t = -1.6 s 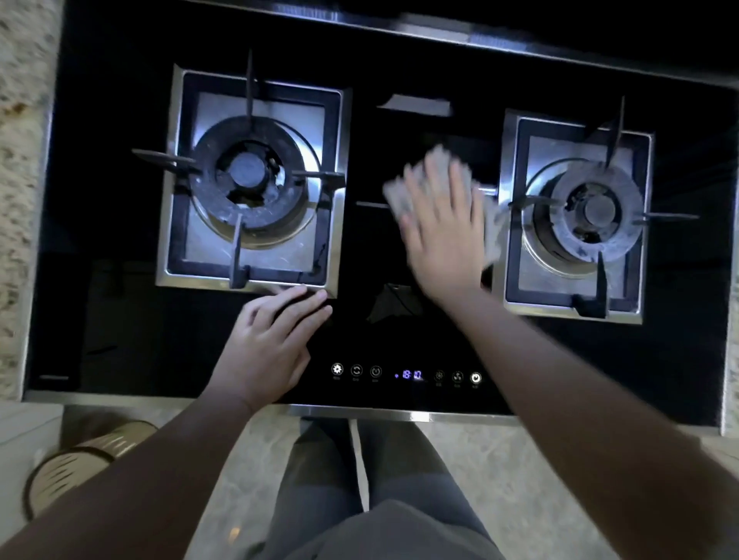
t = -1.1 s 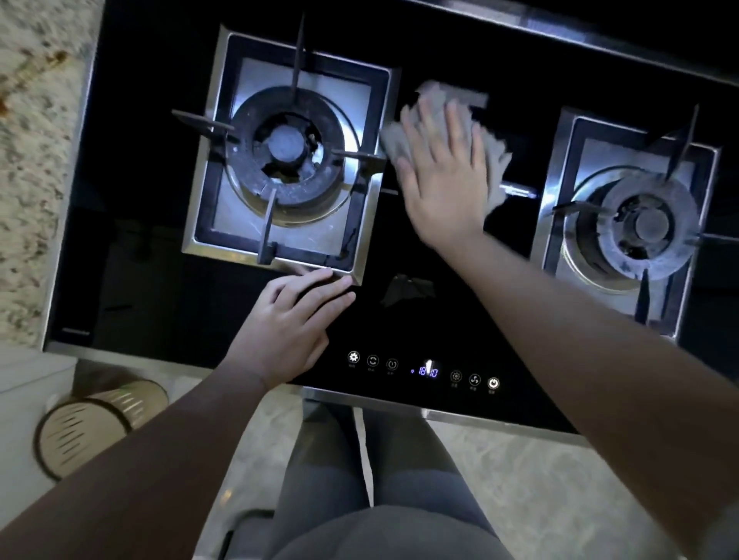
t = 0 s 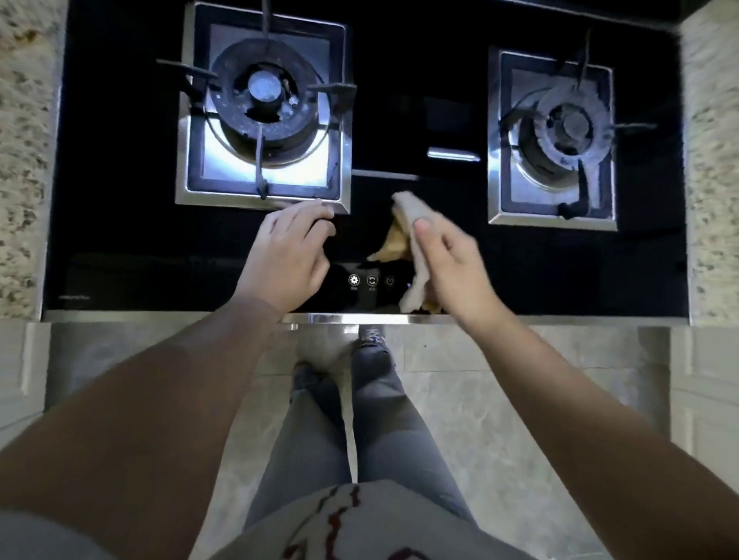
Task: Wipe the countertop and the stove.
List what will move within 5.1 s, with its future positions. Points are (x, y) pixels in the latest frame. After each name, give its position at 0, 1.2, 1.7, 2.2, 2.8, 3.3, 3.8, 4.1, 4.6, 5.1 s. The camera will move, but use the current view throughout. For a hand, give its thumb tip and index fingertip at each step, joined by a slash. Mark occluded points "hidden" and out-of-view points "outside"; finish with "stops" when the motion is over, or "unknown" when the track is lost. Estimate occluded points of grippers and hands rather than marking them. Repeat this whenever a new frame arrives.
grey cleaning cloth: (408, 246) (485, 353) (472, 351) (335, 303) (294, 276) (147, 266) (127, 233) (125, 156) (128, 42) outside
left hand: (315, 247)/(326, 232) (309, 253)/(323, 230) (310, 268)/(329, 236) (241, 301)/(232, 258) (140, 279)/(145, 241) (13, 260)/(36, 212) outside outside outside outside
right hand: (419, 221)/(401, 228) (489, 326)/(499, 287) (471, 296)/(467, 304) (336, 264)/(318, 244) (245, 252)/(269, 209) (86, 254)/(104, 204) (65, 225)/(76, 171) (58, 138)/(74, 85) (69, 26)/outside outside

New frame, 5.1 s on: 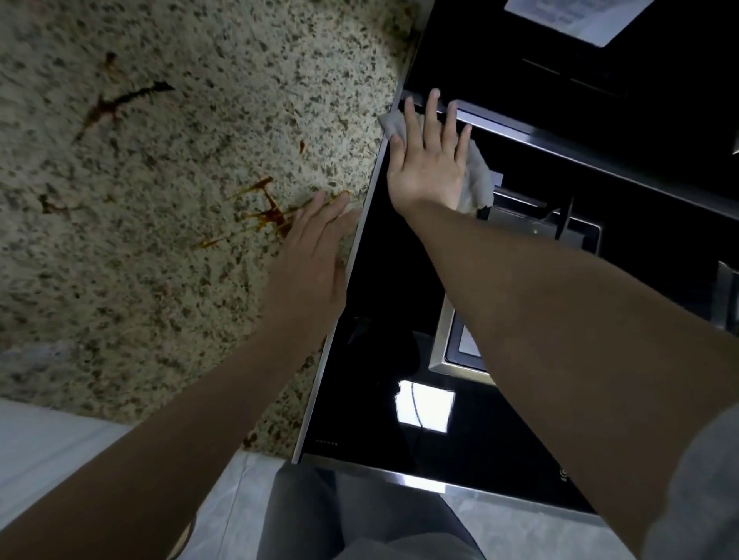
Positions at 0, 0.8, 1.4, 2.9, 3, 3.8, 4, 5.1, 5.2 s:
grey cleaning cloth: (441, 158) (429, 169) (401, 232) (432, 446) (474, 457) (390, 444) (402, 328) (410, 215) (418, 182)
left hand: (325, 254)/(348, 211) (333, 204)/(349, 164) (322, 220)/(341, 182) (310, 401)/(349, 367) (319, 403)/(359, 373) (302, 433)/(338, 389) (262, 430)/(306, 379) (275, 385)/(314, 344) (274, 375)/(315, 333)
right hand: (400, 136)/(416, 99) (396, 179)/(408, 145) (371, 244)/(386, 214) (403, 455)/(415, 414) (448, 458)/(466, 420) (350, 460)/(361, 415) (366, 341)/(373, 296) (379, 223)/(391, 183) (386, 184)/(400, 146)

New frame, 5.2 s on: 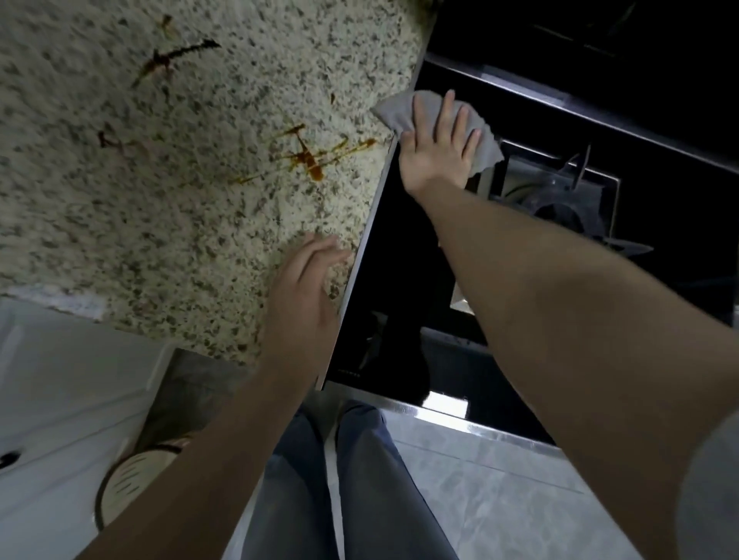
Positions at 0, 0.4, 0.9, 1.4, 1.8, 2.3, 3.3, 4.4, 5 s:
grey cleaning cloth: (439, 130) (438, 111) (380, 314) (367, 352) (378, 353) (382, 341) (326, 389) (367, 353) (385, 333)
left hand: (302, 291)/(342, 253) (288, 285)/(326, 242) (276, 323)/(310, 278) (297, 345)/(303, 320) (313, 341)/(308, 313) (316, 321)/(325, 287) (255, 326)/(335, 321) (332, 356)/(322, 286) (308, 335)/(278, 233)
right hand: (409, 131)/(423, 98) (410, 119)/(422, 84) (356, 329)/(351, 293) (402, 323)/(371, 327) (409, 325)/(378, 305) (398, 324)/(374, 302) (372, 326)/(392, 326) (418, 263)/(417, 283) (429, 335)/(467, 219)

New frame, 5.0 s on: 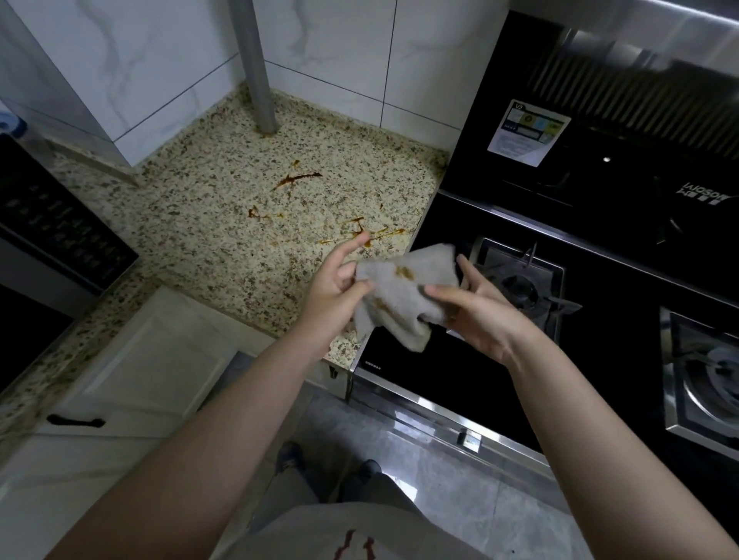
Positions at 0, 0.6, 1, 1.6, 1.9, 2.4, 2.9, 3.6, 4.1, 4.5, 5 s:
grey cleaning cloth: (405, 293) (385, 292) (400, 276) (354, 283) (347, 297) (367, 235) (356, 313) (296, 294) (303, 310) (341, 293) (361, 283)
left hand: (371, 283)/(368, 235) (368, 267)/(362, 239) (369, 260)/(373, 252) (356, 215)/(351, 227) (335, 250)/(334, 254) (345, 222)/(348, 218) (272, 276)/(277, 280) (237, 280)/(250, 269) (241, 280)/(255, 268) (270, 274)/(285, 264) (305, 267)/(323, 255)
right hand: (426, 289)/(450, 254) (420, 292)/(425, 270) (433, 250)/(433, 253) (384, 263)/(387, 270) (372, 276)/(383, 287) (387, 258)/(381, 249) (337, 300)/(371, 283) (270, 290)/(290, 265) (281, 306)/(296, 280) (328, 284)/(347, 265) (352, 278)/(376, 264)

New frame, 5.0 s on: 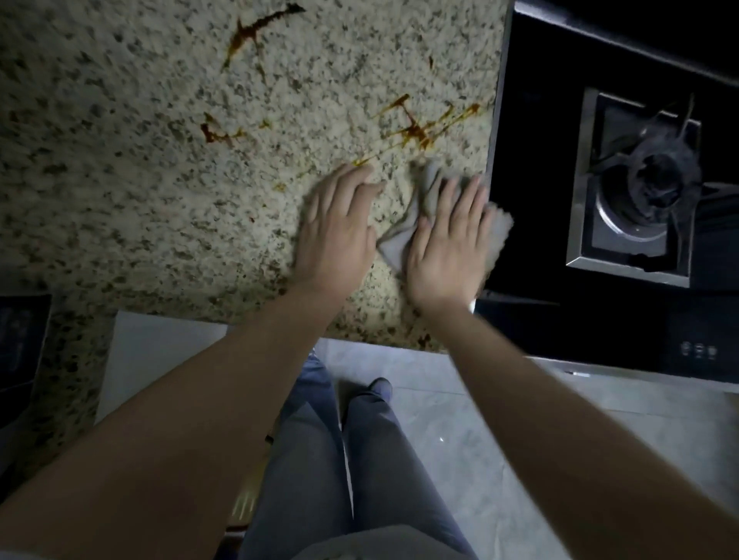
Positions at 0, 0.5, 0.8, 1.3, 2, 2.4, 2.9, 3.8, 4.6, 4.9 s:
grey cleaning cloth: (445, 222) (459, 147) (461, 92) outside (435, 31) outside (408, 15) (418, 19) (392, 10) (395, 135)
left hand: (356, 221)/(374, 188) (365, 206)/(366, 160) (367, 204)/(359, 153) (374, 212)/(373, 160) (380, 229)/(397, 187) (382, 227)/(397, 185) (381, 230)/(398, 186) (375, 225)/(395, 181) (386, 217)/(399, 183) (371, 217)/(381, 198)
right hand: (432, 218)/(460, 184) (444, 136)/(475, 99) (442, 84)/(461, 41) outside (415, 40)/outside outside (401, 18)/outside (400, 36)/outside (377, 17)/outside (376, 153)/(366, 109)

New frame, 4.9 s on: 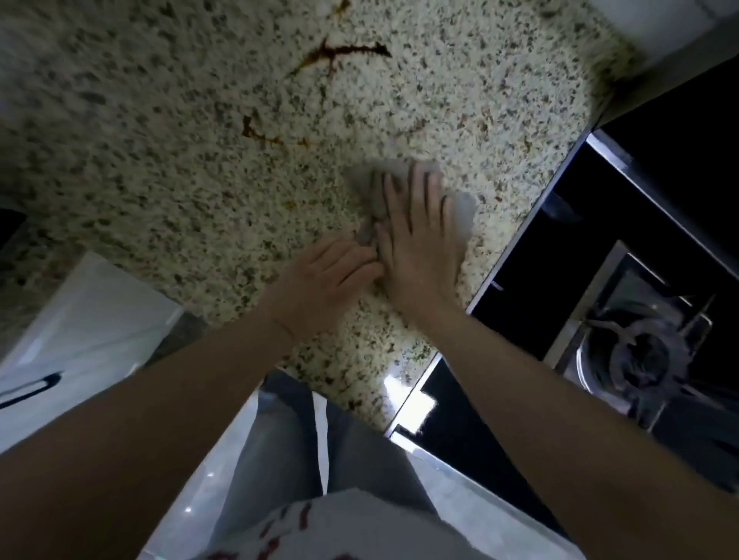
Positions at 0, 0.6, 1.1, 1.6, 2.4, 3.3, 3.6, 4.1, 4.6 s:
grey cleaning cloth: (411, 210) (365, 194) (326, 199) (316, 213) (329, 257) (377, 258) (422, 243) (329, 244) (256, 188)
left hand: (356, 271)/(372, 260) (237, 214)/(225, 187) (233, 219)/(225, 191) (241, 223)/(228, 189) (238, 221)/(227, 191) (232, 225)/(225, 187) (231, 227)/(225, 188) (194, 224)/(209, 190) (122, 215)/(139, 183)
right hand: (386, 218)/(396, 173) (339, 192)/(355, 145) (301, 201)/(309, 155) (303, 229)/(302, 188) (286, 263)/(294, 217) (348, 250)/(365, 204) (395, 240)/(395, 192) (294, 243)/(286, 197) (219, 183)/(219, 130)

